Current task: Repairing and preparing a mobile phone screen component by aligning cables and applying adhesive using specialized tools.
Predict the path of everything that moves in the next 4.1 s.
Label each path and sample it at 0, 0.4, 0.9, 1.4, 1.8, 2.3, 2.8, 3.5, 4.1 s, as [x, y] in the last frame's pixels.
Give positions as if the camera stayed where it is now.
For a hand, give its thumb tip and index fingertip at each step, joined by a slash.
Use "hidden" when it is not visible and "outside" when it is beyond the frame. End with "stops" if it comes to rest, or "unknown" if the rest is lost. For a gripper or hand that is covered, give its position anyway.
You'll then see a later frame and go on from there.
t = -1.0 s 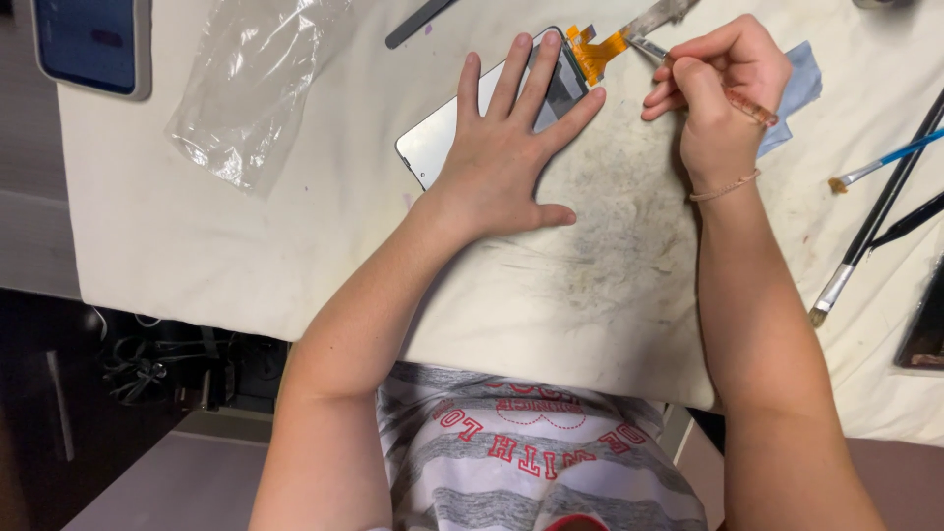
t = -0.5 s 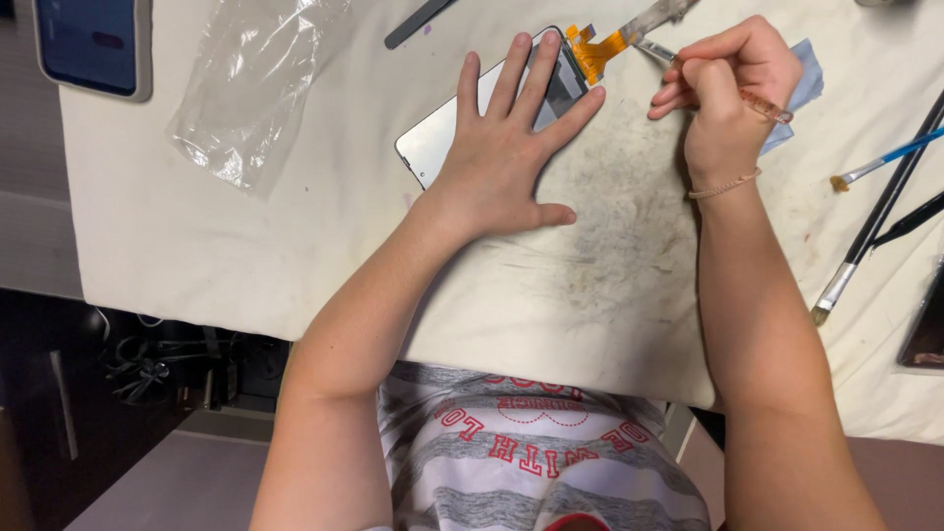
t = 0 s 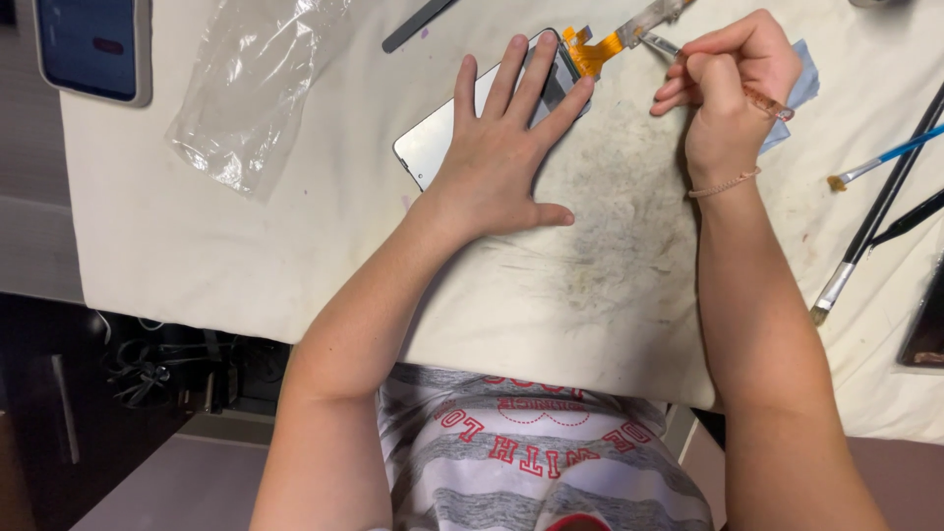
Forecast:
small brush with clear pinkish handle: [715, 74] [718, 71] [710, 72] [713, 65] [725, 61] [736, 69] [739, 74] [753, 55] [732, 59]
right hand: [701, 65]/[692, 58] [708, 59]/[698, 51] [695, 54]/[692, 52] [705, 42]/[701, 40] [713, 41]/[714, 38] [724, 54]/[719, 48] [726, 60]/[717, 55] [744, 19]/[734, 37] [728, 43]/[730, 36]

